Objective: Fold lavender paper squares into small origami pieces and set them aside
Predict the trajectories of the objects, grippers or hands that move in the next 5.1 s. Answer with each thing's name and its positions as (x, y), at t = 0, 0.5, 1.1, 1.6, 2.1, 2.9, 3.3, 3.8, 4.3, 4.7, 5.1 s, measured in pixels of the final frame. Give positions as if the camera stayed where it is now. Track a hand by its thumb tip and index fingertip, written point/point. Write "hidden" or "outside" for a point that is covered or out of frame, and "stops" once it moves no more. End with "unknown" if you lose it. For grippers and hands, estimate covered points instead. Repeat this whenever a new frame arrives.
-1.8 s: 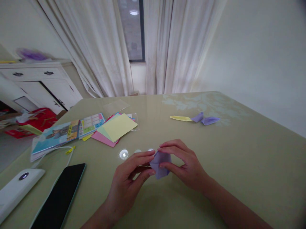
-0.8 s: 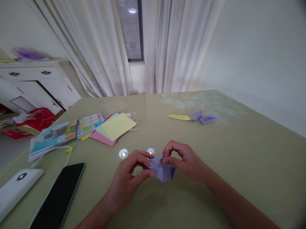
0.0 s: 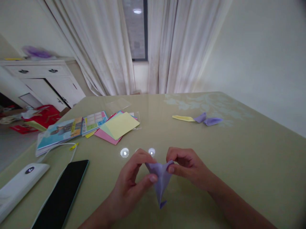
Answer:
folded lavender origami paper: (161, 178) (163, 181) (162, 180) (165, 184) (165, 186) (162, 196) (164, 197) (172, 198) (170, 196) (168, 194) (168, 191)
left hand: (155, 176)/(156, 165) (158, 179)/(164, 167) (160, 185)/(162, 180) (163, 195)/(168, 192) (164, 198)/(172, 196) (165, 197)/(164, 192) (161, 197)/(161, 182) (158, 213)/(160, 182) (162, 194)/(167, 179) (160, 186)/(160, 163) (157, 178)/(155, 175)
right hand: (167, 169)/(171, 171) (170, 167)/(174, 171) (170, 169)/(172, 173) (165, 174)/(168, 176) (166, 175)/(168, 178) (166, 175)/(166, 179) (168, 178)/(169, 178) (171, 176)/(171, 179) (177, 172)/(179, 176) (178, 175)/(177, 176) (179, 175)/(180, 176)

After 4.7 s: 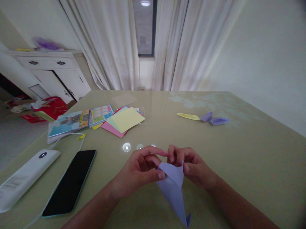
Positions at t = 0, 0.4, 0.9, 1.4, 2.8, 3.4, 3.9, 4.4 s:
folded lavender origami paper: (174, 186) (174, 183) (180, 191) (180, 193) (174, 196) (164, 179) (165, 177) (162, 155)
left hand: (166, 178)/(167, 157) (163, 171)/(161, 168) (167, 187)/(167, 175) (166, 190)/(167, 174) (168, 184)/(168, 176) (170, 173)/(169, 161) (168, 168)/(164, 167) (160, 158)/(159, 147)
right hand: (185, 169)/(183, 171) (186, 169)/(185, 171) (186, 167)/(185, 170) (184, 170)/(182, 171) (179, 177)/(176, 174) (172, 175)/(167, 171) (168, 178)/(167, 157) (164, 173)/(166, 154)

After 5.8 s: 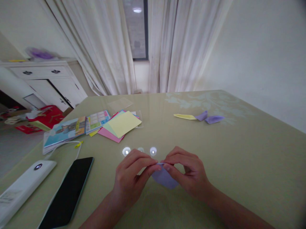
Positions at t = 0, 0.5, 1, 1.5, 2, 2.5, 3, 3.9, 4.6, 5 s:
folded lavender origami paper: (164, 176) (164, 178) (163, 174) (163, 171) (161, 174) (163, 174) (164, 172) (161, 166) (159, 158) (156, 159)
left hand: (158, 165)/(158, 163) (158, 162)/(158, 163) (159, 161)/(158, 165) (156, 160)/(158, 161) (157, 161)/(160, 164) (162, 167)/(162, 163) (158, 164)/(163, 162) (161, 178)/(171, 181) (159, 166)/(162, 164) (158, 164)/(161, 162)
right hand: (165, 164)/(162, 165) (164, 161)/(163, 164) (165, 161)/(164, 160) (167, 154)/(164, 163) (166, 157)/(163, 164) (167, 156)/(165, 162) (166, 154)/(165, 160) (167, 153)/(167, 159) (170, 149)/(171, 155) (167, 152)/(170, 157)

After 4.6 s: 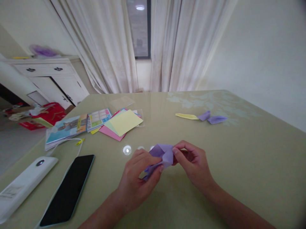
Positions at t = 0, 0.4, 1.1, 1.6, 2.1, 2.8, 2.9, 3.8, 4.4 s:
folded lavender origami paper: (160, 157) (158, 158) (156, 165) (156, 170) (156, 170) (157, 171) (157, 171) (159, 166) (160, 166)
left hand: (160, 166)/(163, 164) (160, 163)/(163, 161) (160, 164)/(164, 165) (159, 162)/(163, 162) (159, 160)/(162, 158) (158, 163)/(160, 160) (158, 162)/(161, 162) (158, 163)/(160, 160) (159, 167)/(162, 166)
right hand: (172, 149)/(173, 154) (169, 151)/(172, 157) (165, 156)/(167, 163) (165, 160)/(165, 167) (165, 159)/(165, 162) (164, 165)/(161, 168) (164, 166)/(160, 168) (166, 164)/(163, 166) (166, 165)/(163, 167)

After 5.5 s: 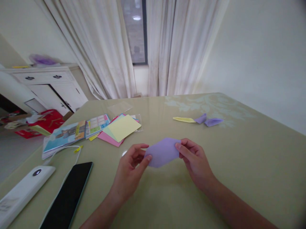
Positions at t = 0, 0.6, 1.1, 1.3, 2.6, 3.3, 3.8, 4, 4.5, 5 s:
folded lavender origami paper: (163, 152) (157, 146) (163, 158) (164, 162) (166, 167) (160, 172) (161, 172) (162, 170) (167, 164) (165, 162)
left hand: (151, 155)/(148, 147) (147, 150)/(143, 143) (150, 158)/(150, 148) (159, 169)/(157, 153) (161, 171)/(162, 160) (159, 179)/(154, 177) (161, 177)/(160, 167) (158, 172)/(162, 161) (164, 176)/(159, 154) (159, 168)/(163, 156)
right hand: (174, 144)/(177, 149) (171, 144)/(173, 147) (164, 159)/(163, 151) (168, 158)/(166, 160) (164, 171)/(163, 166) (172, 174)/(170, 175) (171, 178)/(168, 178) (169, 182)/(165, 175) (166, 169)/(166, 167) (164, 165)/(165, 166)

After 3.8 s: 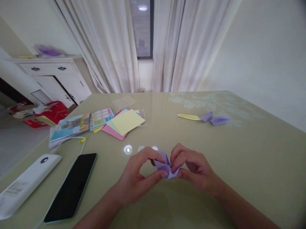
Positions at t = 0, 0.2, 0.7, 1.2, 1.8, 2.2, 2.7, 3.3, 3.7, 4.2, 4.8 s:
folded lavender origami paper: (166, 167) (167, 166) (171, 160) (169, 158) (167, 165) (168, 169) (168, 171) (168, 173) (169, 168) (171, 167) (168, 162)
left hand: (165, 172)/(164, 163) (162, 167)/(167, 156) (169, 171)/(164, 149) (163, 163)/(168, 152) (157, 153)/(159, 152) (159, 157)/(161, 160) (161, 157)/(161, 162) (158, 157)/(160, 156) (163, 163)/(160, 156) (162, 164)/(161, 159) (159, 161)/(160, 160)
right hand: (176, 174)/(173, 174) (174, 177)/(170, 171) (170, 164)/(171, 163) (169, 161)/(170, 162) (167, 159)/(168, 154) (167, 164)/(166, 159) (165, 165)/(169, 169) (167, 164)/(169, 169) (170, 164)/(171, 167) (172, 162)/(174, 165) (181, 160)/(174, 158)

